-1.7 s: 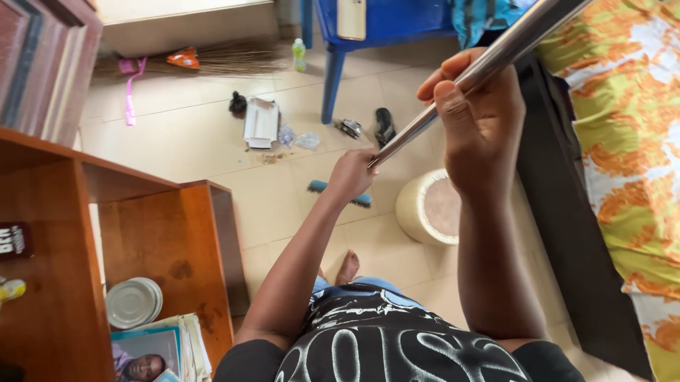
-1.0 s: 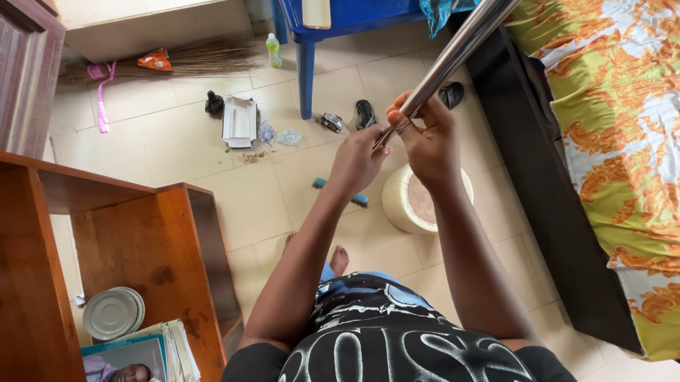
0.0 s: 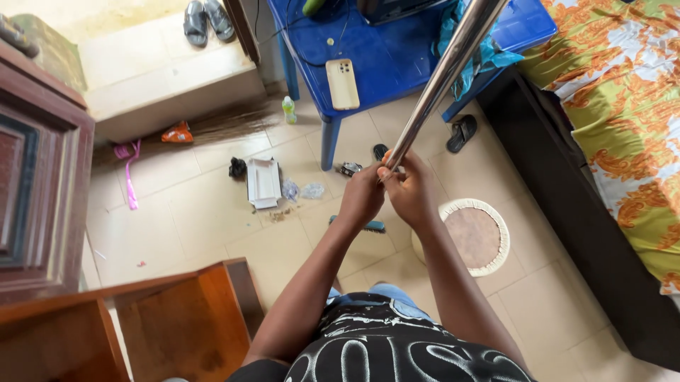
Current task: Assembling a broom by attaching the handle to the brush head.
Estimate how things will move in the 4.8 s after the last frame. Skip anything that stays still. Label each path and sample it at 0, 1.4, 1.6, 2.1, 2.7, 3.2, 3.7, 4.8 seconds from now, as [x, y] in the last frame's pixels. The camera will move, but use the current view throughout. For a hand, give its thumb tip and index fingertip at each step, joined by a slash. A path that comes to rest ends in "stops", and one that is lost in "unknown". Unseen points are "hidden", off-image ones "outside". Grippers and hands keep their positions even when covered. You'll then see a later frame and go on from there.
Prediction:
broom with metal handle and teal brush head: [395, 157] [357, 70] [355, 69] [353, 69] [353, 77] [348, 83] stops
left hand: [385, 177]/[389, 171] [348, 98]/[353, 89] [347, 96]/[350, 91] [346, 97]/[347, 92] [347, 106]/[347, 105] [343, 112]/[343, 109] [339, 111]/[339, 101] [345, 118]/[336, 109]
right hand: [383, 168]/[388, 154] [347, 86]/[349, 79] [345, 86]/[347, 80] [343, 87]/[344, 79] [343, 102]/[342, 95] [339, 105]/[338, 99] [339, 105]/[338, 98] [348, 113]/[353, 97]

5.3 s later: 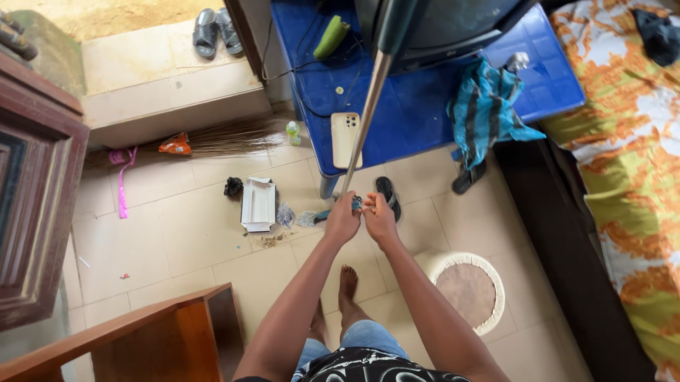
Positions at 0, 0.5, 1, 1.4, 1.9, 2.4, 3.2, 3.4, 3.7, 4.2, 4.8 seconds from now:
round cream stool with brown center: [462, 293] [462, 293] [462, 293] [462, 293] [462, 293] [462, 293] [462, 293] [462, 293] [462, 293] [462, 293] [441, 292]
left hand: [359, 210]/[353, 191] [353, 260]/[358, 244] [398, 315]/[401, 311] [441, 381]/[443, 355] outside outside outside/[503, 368] [495, 365]/[491, 350] [466, 333]/[463, 319] [426, 295]/[425, 279] [422, 266]/[423, 241]
right hand: [364, 206]/[368, 195] [360, 264]/[356, 257] [391, 321]/[391, 310] outside outside outside outside outside [499, 381]/[500, 381] [471, 347]/[476, 352] [448, 325]/[457, 338]

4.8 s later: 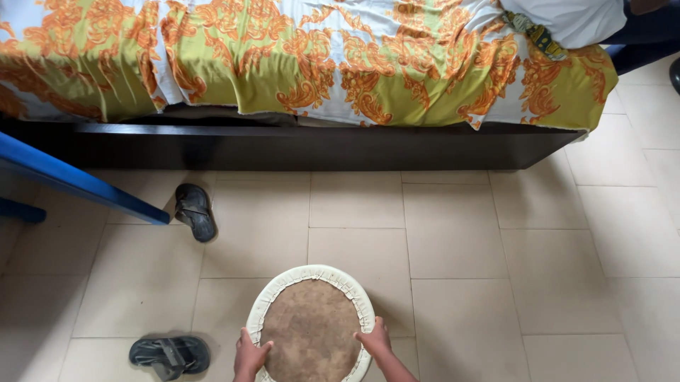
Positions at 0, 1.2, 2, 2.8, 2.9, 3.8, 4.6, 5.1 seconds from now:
round cream stool with brown center: [310, 329] [361, 332] outside outside outside outside outside outside
left hand: [273, 342]/[240, 326] [303, 343]/[287, 323] [526, 373]/[482, 328] outside outside outside outside outside
right hand: [355, 335]/[377, 316] [428, 348]/[429, 324] outside outside outside outside outside outside

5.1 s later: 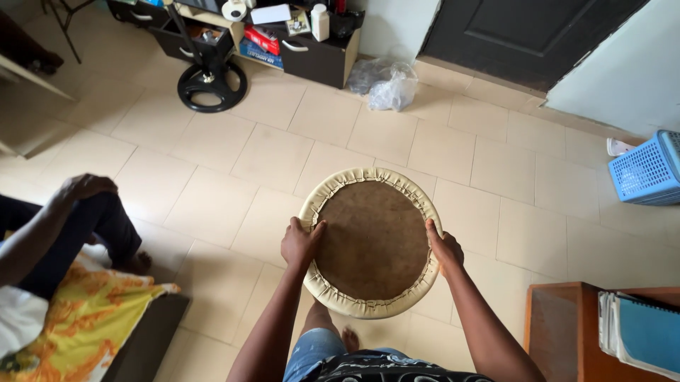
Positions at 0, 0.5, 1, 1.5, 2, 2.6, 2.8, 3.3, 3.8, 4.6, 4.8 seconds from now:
round cream stool with brown center: [370, 242] [348, 200] [348, 137] [357, 82] [354, 44] [338, 30] [336, 24] [342, 33] [349, 37] [346, 50] [346, 50]
left hand: [325, 223]/[300, 226] [305, 178]/[283, 180] [309, 112]/[288, 116] [322, 58]/[302, 64] [321, 20]/[304, 26] [308, 3]/[293, 7] outside [316, 10]/[304, 15] [327, 18]/[316, 24] [326, 37]/[316, 41] [327, 37]/[316, 42]
right hand: [427, 220]/[432, 242] [403, 181]/[408, 210] [400, 119]/[404, 148] [402, 62]/[405, 91] [396, 24]/[400, 53] [376, 19]/[381, 46] [374, 16]/[377, 41] [377, 25]/[378, 46] [379, 29]/[381, 47] [372, 39]/[376, 55] [372, 41]/[374, 54]

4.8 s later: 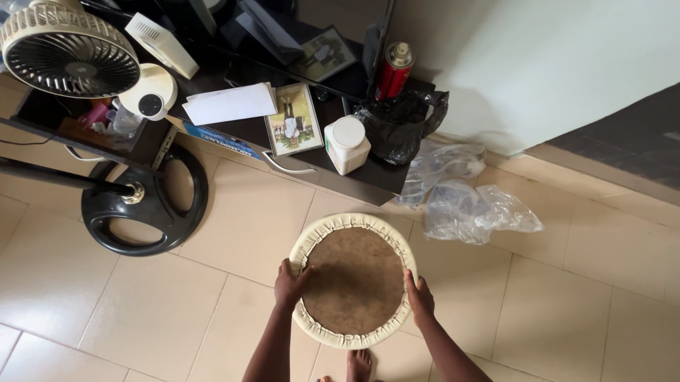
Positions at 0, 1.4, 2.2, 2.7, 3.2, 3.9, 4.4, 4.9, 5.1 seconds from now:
round cream stool with brown center: [353, 280] [313, 277] stops
left hand: [314, 267]/[292, 263] outside/[312, 334] outside outside outside outside unknown
right hand: [407, 271]/[409, 276] [341, 374]/[306, 326] outside unknown

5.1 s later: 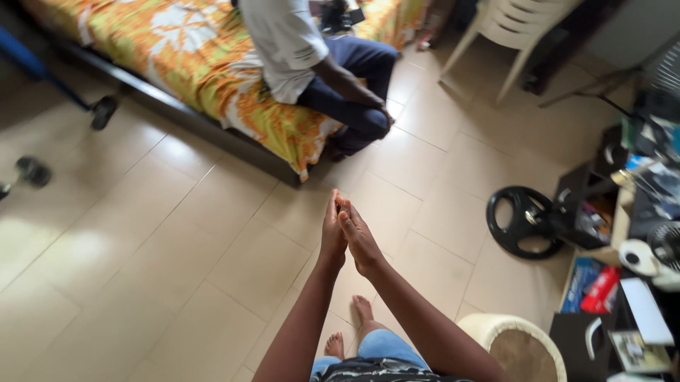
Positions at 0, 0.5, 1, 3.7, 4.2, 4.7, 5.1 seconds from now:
left hand: [345, 200]/[336, 191] [329, 185]/[312, 178] [290, 189]/[265, 179] unknown
right hand: [344, 213]/[338, 199] [329, 196]/[315, 183] [280, 185]/[266, 174] outside/[2, 107] outside outside outside

